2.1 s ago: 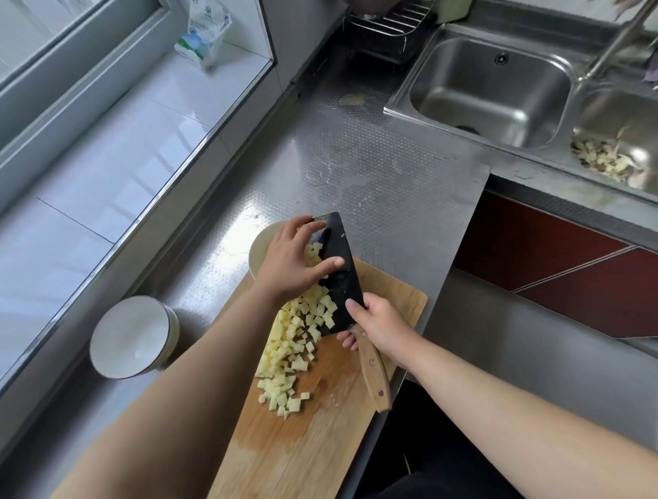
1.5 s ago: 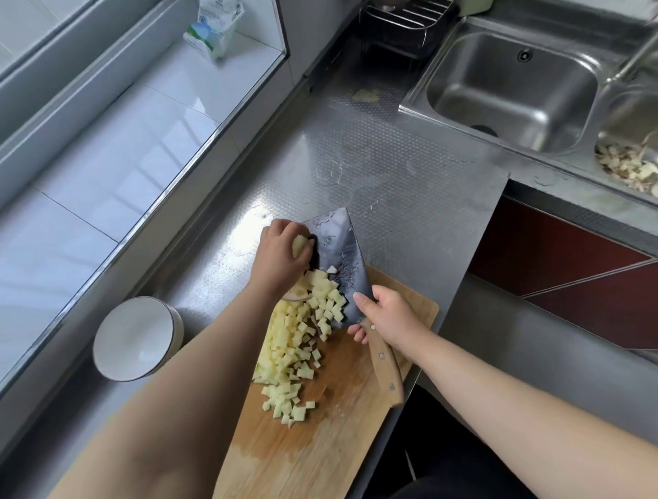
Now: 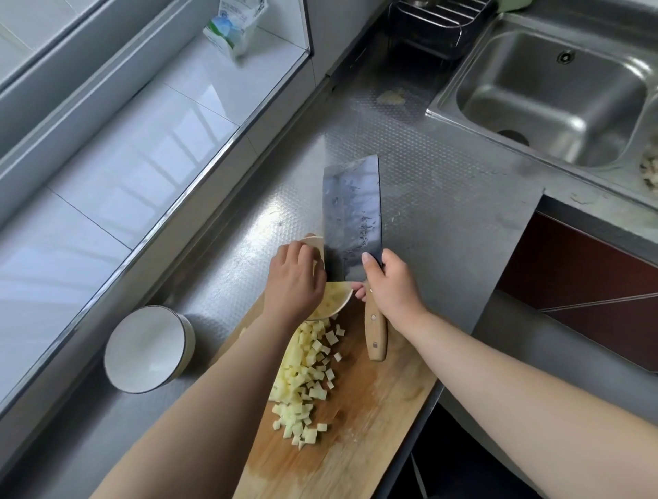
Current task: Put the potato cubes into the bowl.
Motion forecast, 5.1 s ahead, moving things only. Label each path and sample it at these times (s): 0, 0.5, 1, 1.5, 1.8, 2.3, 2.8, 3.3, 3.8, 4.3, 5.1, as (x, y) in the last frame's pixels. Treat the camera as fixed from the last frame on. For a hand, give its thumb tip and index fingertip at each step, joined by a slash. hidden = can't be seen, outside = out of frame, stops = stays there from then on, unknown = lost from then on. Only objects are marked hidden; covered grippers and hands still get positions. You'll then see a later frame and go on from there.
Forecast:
cleaver with wooden handle: (358, 242) (399, 282) (381, 374) (341, 407) (338, 406) (375, 406) (386, 411) (382, 384) (372, 332) (370, 312) (374, 305)
diced potato cubes: (301, 365) (301, 365) (304, 369) (298, 374) (303, 378) (346, 368) (359, 373) (353, 344) (350, 318) (341, 299) (353, 298)
left hand: (319, 263)/(312, 261) (267, 287)/(268, 284) (289, 337)/(280, 316) (291, 353)/(288, 329) (283, 361)/(293, 342) (269, 349)/(287, 350) (284, 337)/(291, 349) (292, 315)/(298, 316) (369, 287)/(355, 257) (340, 258)/(339, 251) (315, 244)/(313, 242)
right hand: (365, 253)/(370, 270) (405, 295)/(399, 307) (392, 384)/(397, 404) (338, 420)/(339, 437) (338, 419)/(335, 430) (378, 422)/(379, 416) (396, 429)/(392, 430) (390, 396)/(382, 399) (379, 339)/(376, 336) (373, 318)/(374, 332) (385, 310)/(384, 322)

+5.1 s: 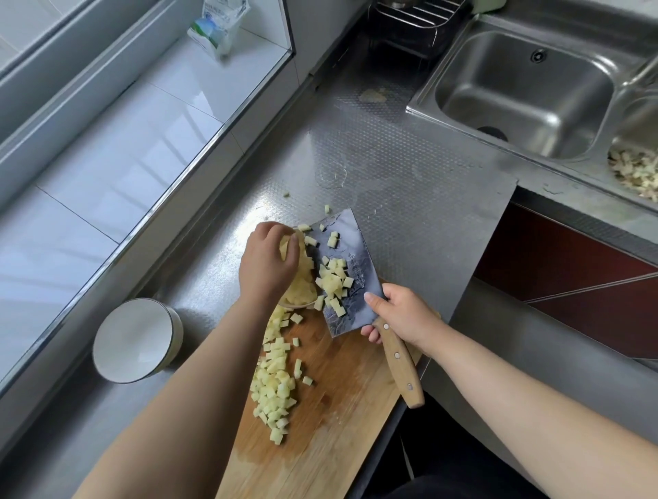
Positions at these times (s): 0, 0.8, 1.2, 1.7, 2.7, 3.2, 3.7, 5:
cleaver with wooden handle: (354, 290) (350, 280) (345, 278) (341, 265) (353, 246) (358, 264) (350, 253) (357, 274)
plain white bowl: (295, 270) (295, 270) (295, 270) (295, 270) (295, 270) (295, 268) (238, 250) (201, 256)
white bowl with dark rim: (137, 341) (137, 341) (137, 341) (137, 341) (137, 341) (137, 341) (137, 341) (140, 280)
diced potato cubes: (330, 280) (327, 274) (318, 274) (320, 261) (263, 372) stops
left hand: (297, 233)/(295, 232) (306, 240)/(303, 239) (318, 229)/(315, 224) (296, 242)/(294, 240) (293, 259)/(287, 244) (263, 275)/(266, 279) (219, 282)/(230, 278) (200, 298)/(211, 297)
right hand: (364, 294)/(364, 307) (359, 284)/(359, 296) (351, 284)/(354, 294) (352, 267)/(355, 279) (367, 251)/(370, 264) (372, 270)/(372, 282) (366, 261)/(370, 276) (370, 283)/(372, 296)

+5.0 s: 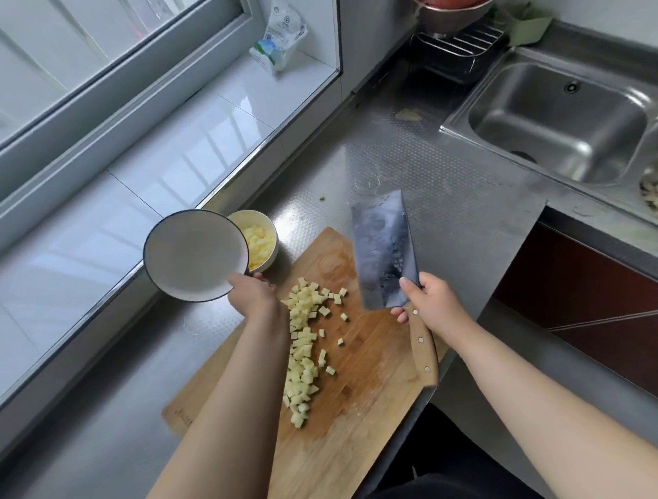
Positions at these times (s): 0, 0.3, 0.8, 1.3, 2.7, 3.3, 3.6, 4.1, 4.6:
cleaver with wooden handle: (389, 270) (407, 304) (362, 314) (353, 334) (336, 358) (355, 370) (359, 365) (373, 308) (379, 274)
white bowl with dark rim: (196, 256) (292, 207) (315, 202) (336, 231) (328, 241) stops
diced potato cubes: (302, 345) (302, 345) (302, 345) (302, 345) (310, 352) (333, 350) (334, 345) (349, 283) (357, 266)
left hand: (244, 278)/(255, 277) (291, 250)/(305, 255) (300, 240)/(309, 250) (308, 248)/(310, 267) (294, 310)/(294, 298) (259, 316)/(280, 310) (260, 315)/(285, 311) (277, 267)/(282, 266) (381, 230)/(372, 219)
right hand: (401, 279)/(400, 292) (418, 312)/(414, 320) (375, 318)/(380, 307) (366, 334)/(371, 319) (340, 371)/(345, 384) (366, 377)/(370, 383) (368, 372)/(372, 367) (385, 310)/(386, 327) (382, 271)/(384, 285)

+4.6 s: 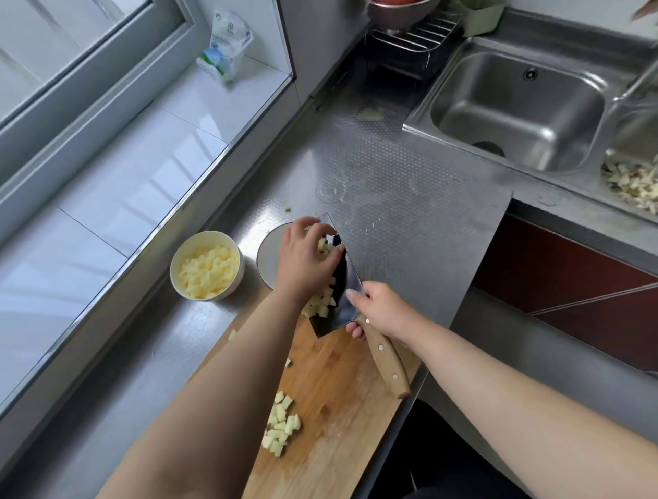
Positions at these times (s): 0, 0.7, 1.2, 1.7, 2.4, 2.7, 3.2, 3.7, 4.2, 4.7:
cleaver with wooden handle: (343, 291) (344, 287) (343, 269) (334, 254) (374, 293) (371, 337) (342, 359) (316, 386) (307, 398) (309, 400)
diced potato cubes: (322, 283) (322, 287) (324, 268) (273, 412) (273, 412) (273, 412) (272, 396) (279, 402) (278, 384) (292, 377)
left hand: (342, 244)/(334, 233) (297, 238)/(297, 235) (332, 244)/(324, 234) (306, 234)/(302, 235) (264, 302)/(263, 299) (301, 319)/(299, 300) (256, 334)/(246, 316) (275, 371)/(277, 348) (270, 371)/(262, 350) (277, 362)/(272, 345)
right hand: (347, 288)/(350, 302) (352, 285)/(357, 301) (348, 269)/(355, 283) (342, 258)/(354, 271) (386, 307)/(391, 325) (383, 348)/(381, 362) (355, 366)/(356, 380) (332, 393)/(340, 391) (322, 405)/(328, 412) (316, 410)/(323, 426)

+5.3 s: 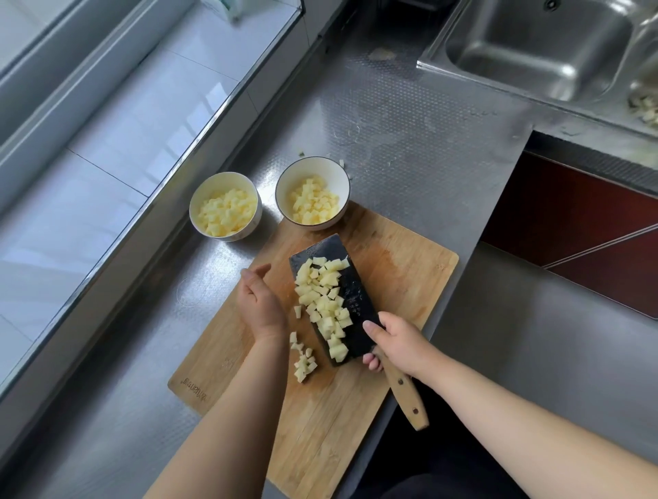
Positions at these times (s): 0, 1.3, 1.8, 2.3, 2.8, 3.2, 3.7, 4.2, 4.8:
cleaver with wooden handle: (347, 314) (354, 213) (356, 207) (357, 201) (352, 185) (351, 170) (353, 156) (370, 171) (349, 280)
diced potato cubes: (323, 300) (335, 209) (336, 208) (340, 209) (336, 193) (337, 177) (328, 181) (313, 199) (313, 199)
left hand: (243, 270)/(271, 266) (349, 170)/(342, 161) (314, 170)/(315, 166) (362, 149)/(359, 146) (316, 159)/(325, 151) (308, 156)/(314, 150) (339, 164)/(333, 162) (284, 203)/(283, 205) (272, 284)/(254, 273)
right hand: (361, 320)/(368, 335) (359, 210)/(365, 226) (365, 205)/(373, 219) (365, 200)/(373, 213) (360, 182)/(365, 200) (362, 168)/(372, 180) (365, 163)/(370, 178) (385, 182)/(397, 199) (372, 287)/(392, 299)

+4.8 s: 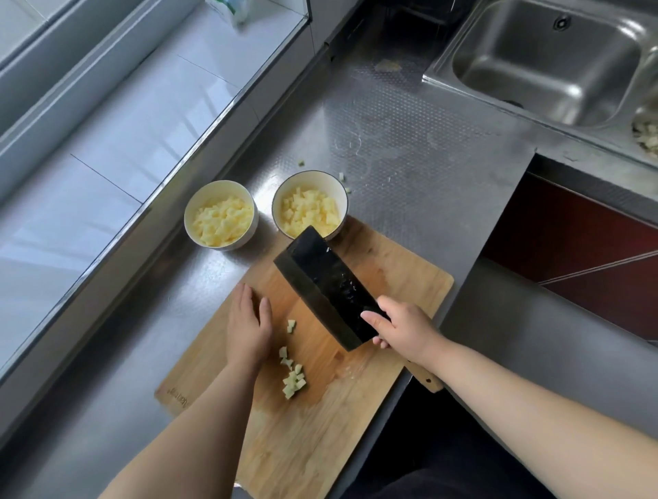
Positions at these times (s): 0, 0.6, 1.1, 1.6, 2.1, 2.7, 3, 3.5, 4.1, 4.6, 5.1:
cleaver with wooden handle: (341, 301) (340, 350) (334, 371) (341, 325) (360, 328) (355, 326) (350, 301) (352, 209) (346, 178) (349, 167) (339, 272)
left hand: (265, 298)/(247, 284) (283, 349)/(278, 329) (298, 338)/(290, 318) (261, 293)/(275, 281) (331, 392)/(306, 372) (298, 331)/(295, 332) (289, 262)/(286, 261) (307, 179)/(303, 185) (321, 197)/(315, 193) (275, 187)/(274, 190) (227, 199)/(228, 193)
right hand: (364, 310)/(384, 323) (357, 354)/(375, 366) (338, 378)/(354, 390) (357, 333)/(374, 345) (374, 334)/(386, 344) (372, 334)/(379, 333) (365, 306)/(376, 321) (361, 214)/(375, 228) (357, 185)/(374, 195) (368, 174)/(382, 194) (363, 263)/(358, 257)

